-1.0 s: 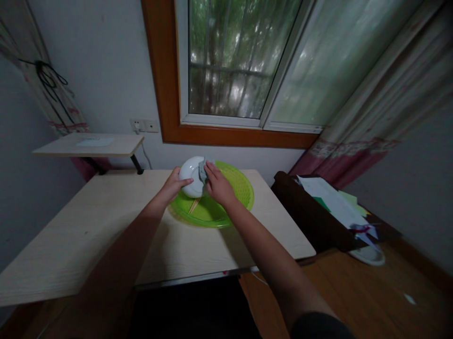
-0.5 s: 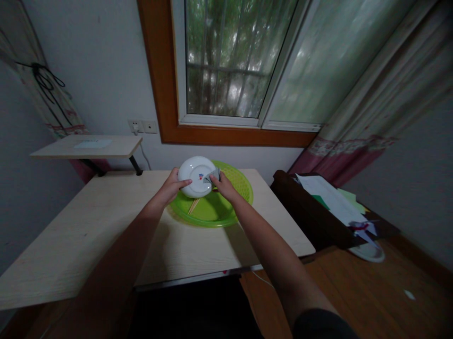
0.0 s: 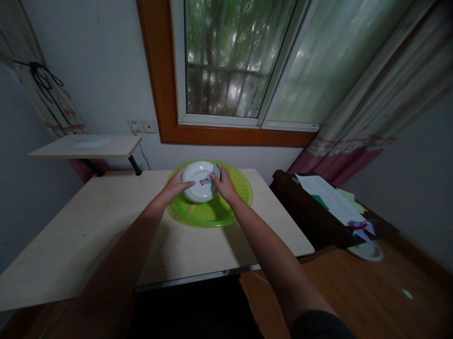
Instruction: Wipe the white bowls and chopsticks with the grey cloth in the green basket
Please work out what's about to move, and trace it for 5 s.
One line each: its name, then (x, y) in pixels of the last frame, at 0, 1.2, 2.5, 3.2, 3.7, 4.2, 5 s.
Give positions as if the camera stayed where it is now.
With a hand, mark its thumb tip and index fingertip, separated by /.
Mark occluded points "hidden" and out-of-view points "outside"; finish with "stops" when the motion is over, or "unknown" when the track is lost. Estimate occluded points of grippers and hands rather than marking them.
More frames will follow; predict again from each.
grey cloth: (215, 173) (198, 173) (199, 170) (217, 177) (200, 170) (211, 169) (216, 173)
right hand: (211, 174)/(214, 166) (203, 184)/(196, 170) (205, 184)/(196, 170) (221, 176)/(215, 177) (205, 184)/(196, 168) (215, 177)/(210, 164) (212, 175)/(215, 165)

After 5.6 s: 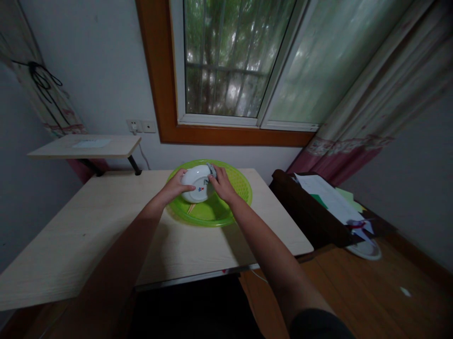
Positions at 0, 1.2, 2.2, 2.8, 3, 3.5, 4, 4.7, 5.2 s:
grey cloth: (212, 172) (207, 176) (213, 178) (214, 179) (213, 178) (200, 174) (210, 178) stops
right hand: (209, 176)/(210, 164) (208, 176)/(204, 171) (214, 179)/(209, 172) (216, 179)/(209, 172) (215, 179)/(209, 172) (205, 185)/(194, 178) (213, 181)/(207, 172) stops

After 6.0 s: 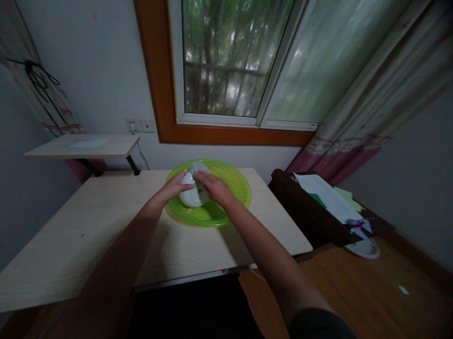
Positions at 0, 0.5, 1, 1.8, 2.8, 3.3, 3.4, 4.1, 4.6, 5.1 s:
white bowl with flower mark: (194, 187) (195, 185) (194, 185) (195, 177) (195, 181) (194, 180) (194, 182) (198, 185) (195, 183) (195, 179)
grey cloth: (199, 172) (211, 175) (195, 172) (215, 175) (195, 169) (210, 165) (203, 165) (216, 173) (204, 163) (214, 167)
right hand: (203, 185)/(192, 175) (213, 178)/(207, 169) (200, 187)/(186, 179) (206, 178)/(213, 165) (198, 185)/(187, 174) (207, 179)/(201, 165) (203, 182)/(195, 168) (215, 171)/(211, 168) (201, 181)/(194, 168) (212, 174)/(208, 163)

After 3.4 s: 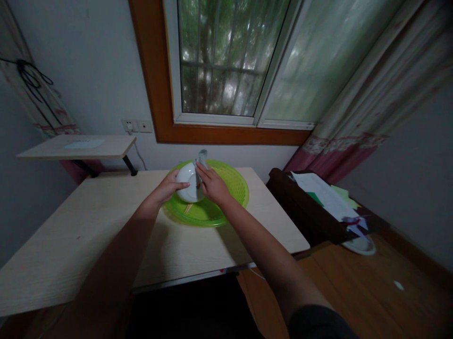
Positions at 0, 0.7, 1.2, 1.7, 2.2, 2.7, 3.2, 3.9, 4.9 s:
grey cloth: (201, 165) (214, 172) (202, 163) (212, 167) (195, 168) (214, 174) (193, 167) (215, 173) (209, 170)
right hand: (201, 182)/(193, 168) (213, 171)/(208, 167) (199, 181)/(192, 169) (209, 174)/(206, 163) (198, 185)/(187, 172) (213, 174)/(209, 168) (197, 186)/(186, 175) (204, 175)/(208, 169) (207, 172)/(204, 165)

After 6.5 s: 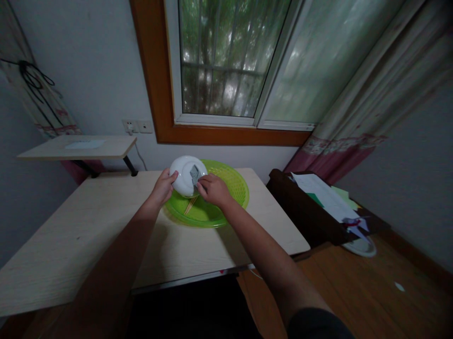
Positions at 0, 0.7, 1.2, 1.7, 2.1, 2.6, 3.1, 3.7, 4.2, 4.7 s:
grey cloth: (195, 175) (197, 176) (202, 169) (188, 176) (205, 173) (185, 175) (204, 169) (189, 175) (209, 173) (211, 170)
left hand: (179, 171)/(176, 173) (181, 172)/(178, 173) (183, 173)/(181, 173) (184, 174)/(183, 172) (179, 171)/(178, 172) (178, 170)/(177, 172) (174, 169)/(173, 173) (171, 168)/(171, 168) (170, 167)/(171, 168) (178, 172)/(176, 175)
right hand: (197, 185)/(196, 186) (197, 185)/(198, 187) (203, 179)/(201, 173) (194, 188)/(187, 180) (204, 178)/(203, 176) (193, 191)/(184, 183) (207, 179)/(203, 172) (199, 189)/(190, 183) (210, 180)/(207, 173) (214, 175)/(210, 168)

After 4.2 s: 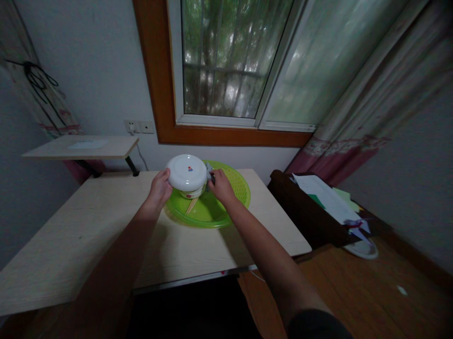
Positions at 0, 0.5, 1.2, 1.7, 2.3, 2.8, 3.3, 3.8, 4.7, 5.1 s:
white bowl with flower mark: (187, 172) (192, 179) (193, 180) (190, 177) (193, 182) (196, 180) (198, 184) (197, 187) (192, 175) (196, 180)
grey cloth: (210, 173) (212, 171) (207, 172) (206, 179) (200, 171) (214, 176) (216, 174) (206, 174) (215, 177) (217, 174)
left hand: (171, 168)/(172, 169) (180, 173)/(177, 175) (184, 173)/(182, 175) (179, 171)/(177, 174) (187, 176)/(185, 175) (185, 176)/(183, 175) (193, 184)/(187, 175) (193, 192)/(189, 179) (186, 178)/(176, 171) (191, 180)/(184, 172)
right hand: (210, 181)/(208, 174) (214, 176)/(211, 169) (206, 177)/(205, 174) (206, 183)/(204, 178) (201, 183)/(197, 172) (206, 177)/(210, 171) (209, 176)/(211, 167) (199, 181)/(200, 166) (206, 175)/(207, 178) (209, 174)/(212, 173)

